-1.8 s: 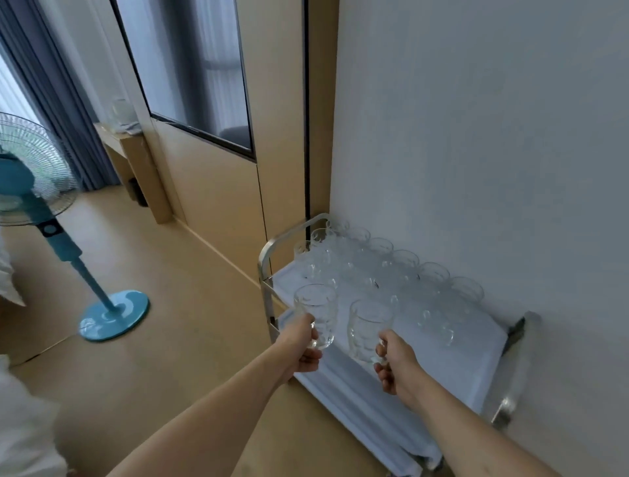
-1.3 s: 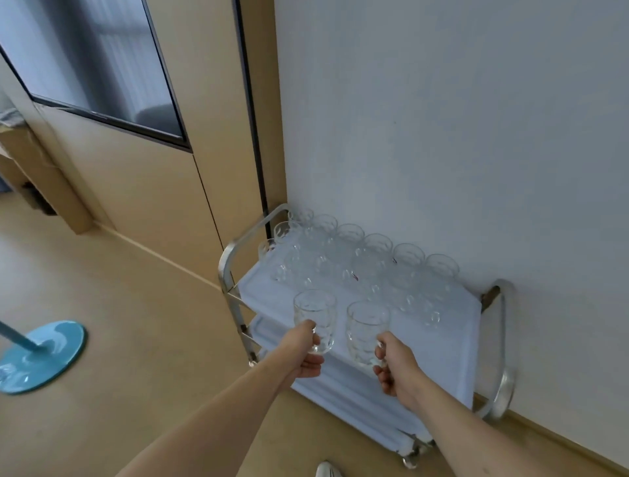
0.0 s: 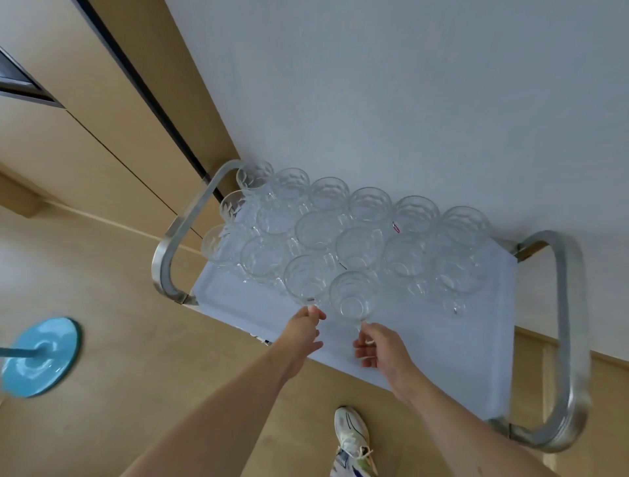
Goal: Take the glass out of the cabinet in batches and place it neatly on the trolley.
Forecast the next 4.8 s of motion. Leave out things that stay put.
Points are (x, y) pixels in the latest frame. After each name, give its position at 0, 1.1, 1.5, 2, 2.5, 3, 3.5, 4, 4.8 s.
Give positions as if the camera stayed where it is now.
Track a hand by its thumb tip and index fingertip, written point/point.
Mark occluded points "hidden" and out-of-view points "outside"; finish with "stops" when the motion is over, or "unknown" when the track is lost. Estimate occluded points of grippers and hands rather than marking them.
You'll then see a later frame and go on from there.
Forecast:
clear glass mug: (354, 296) (325, 320) hidden hidden hidden hidden hidden hidden hidden
left hand: (312, 306)/(325, 317) (327, 291)/(327, 274) outside/(602, 465) unknown
right hand: (364, 327)/(361, 342) (385, 357)/(410, 343) outside unknown

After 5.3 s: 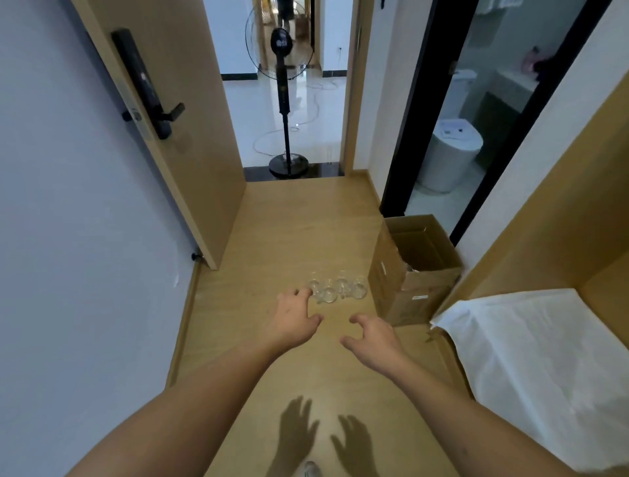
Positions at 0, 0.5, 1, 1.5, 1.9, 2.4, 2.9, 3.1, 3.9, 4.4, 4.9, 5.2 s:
clear glass mug: (314, 285) (314, 285) (314, 285) (314, 285) (314, 285) (314, 285) (311, 286) (309, 284) (299, 115) (232, 64) (92, 83) outside
clear glass mug: (329, 293) (329, 293) (329, 293) (329, 293) (329, 293) (329, 293) (332, 294) (333, 294) (329, 123) (286, 59) (184, 63) (75, 127)
left hand: (322, 312)/(309, 292) (316, 264)/(304, 254) (323, 237)/(311, 239) (323, 249)/(315, 252) (315, 281)/(310, 285) (318, 289)/(318, 290) (313, 286)/(315, 290) (312, 279)/(313, 283) (296, 101)/(298, 107) (238, 51)/(245, 57) (112, 68)/(130, 78) outside
right hand: (339, 336)/(350, 319) (329, 275)/(337, 268) (342, 246)/(346, 248) (335, 259)/(338, 262) (318, 289)/(322, 293) (318, 290)/(316, 292) (319, 295)/(320, 294) (323, 290)/(324, 293) (331, 114)/(329, 118) (294, 53)/(299, 62) (194, 58)/(210, 70) (90, 127)/(121, 138)

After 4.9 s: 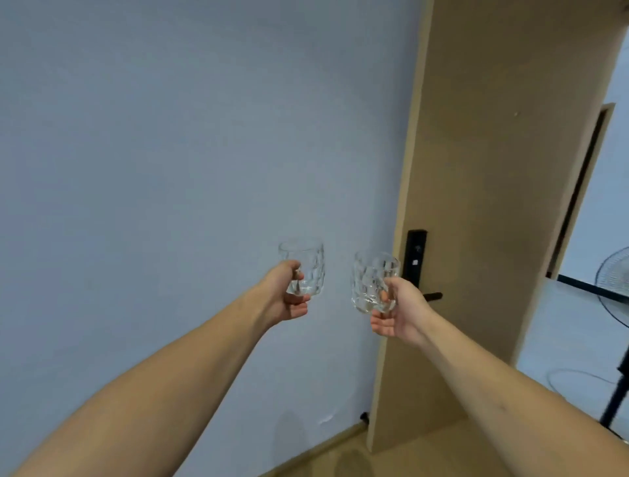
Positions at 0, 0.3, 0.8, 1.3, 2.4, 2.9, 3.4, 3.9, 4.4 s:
clear glass mug: (302, 267) (119, 288) outside hidden hidden hidden hidden hidden hidden
clear glass mug: (374, 282) (209, 297) outside hidden hidden hidden hidden hidden hidden
left hand: (300, 267)/(301, 279) (118, 288)/(121, 304) outside unknown
right hand: (384, 283)/(386, 300) (228, 298)/(228, 316) outside unknown

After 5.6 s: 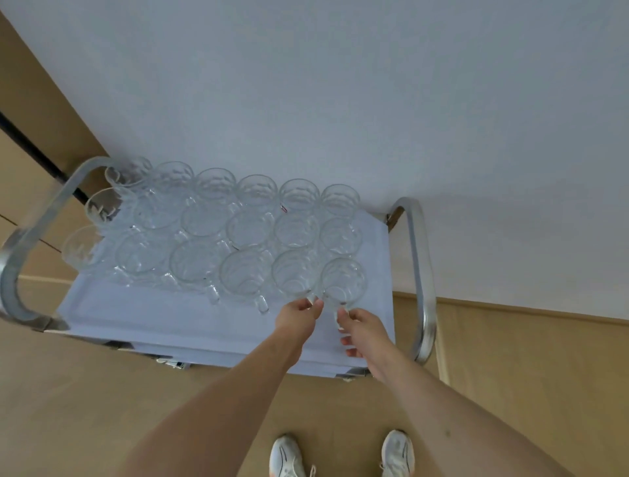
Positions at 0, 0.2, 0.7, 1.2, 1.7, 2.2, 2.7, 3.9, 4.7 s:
left hand: (319, 300)/(320, 308) (315, 303)/(310, 320) (479, 269)/(462, 255) outside outside outside outside outside outside
right hand: (340, 309)/(338, 322) (343, 310)/(344, 319) (485, 286)/(484, 271) outside outside outside outside outside outside

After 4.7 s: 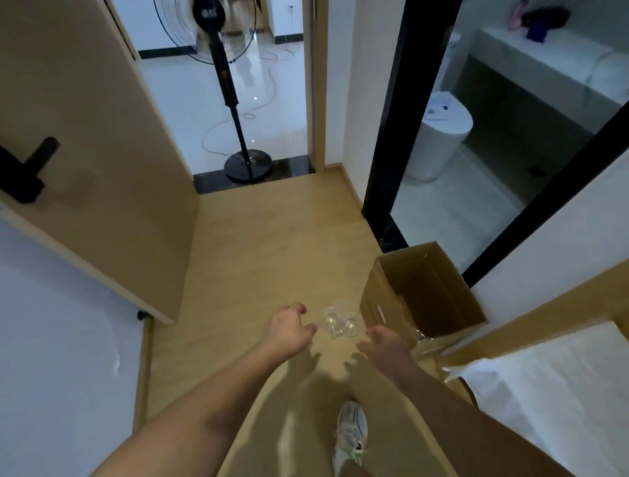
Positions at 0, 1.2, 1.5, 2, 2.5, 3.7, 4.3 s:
clear glass mug: (331, 319) (331, 319) (331, 319) (329, 321) (317, 259) (77, 257) hidden
clear glass mug: (351, 323) (351, 323) (351, 323) (353, 327) (352, 272) (188, 218) hidden
left hand: (316, 321)/(304, 310) (333, 326)/(328, 328) (334, 333)/(334, 332) (328, 317)/(330, 322) (319, 257)/(320, 263) (54, 277)/(82, 300) unknown
right hand: (358, 342)/(365, 334) (337, 337)/(339, 337) (336, 327)/(334, 329) (351, 332)/(348, 335) (353, 275)/(350, 279) (207, 213)/(223, 226) unknown

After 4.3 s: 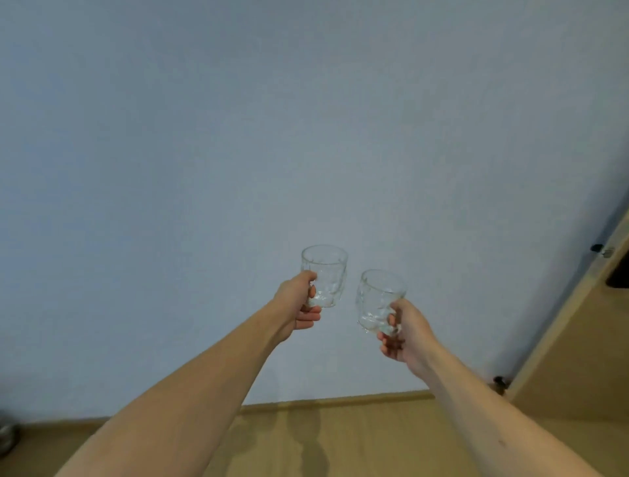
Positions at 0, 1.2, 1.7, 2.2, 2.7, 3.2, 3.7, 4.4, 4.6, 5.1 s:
clear glass mug: (323, 275) outside outside outside outside hidden outside outside outside outside
clear glass mug: (379, 301) outside outside outside outside outside outside outside outside outside
left hand: (314, 278)/(310, 294) outside outside outside outside unknown
right hand: (390, 307)/(394, 323) outside outside outside outside outside outside outside outside outside

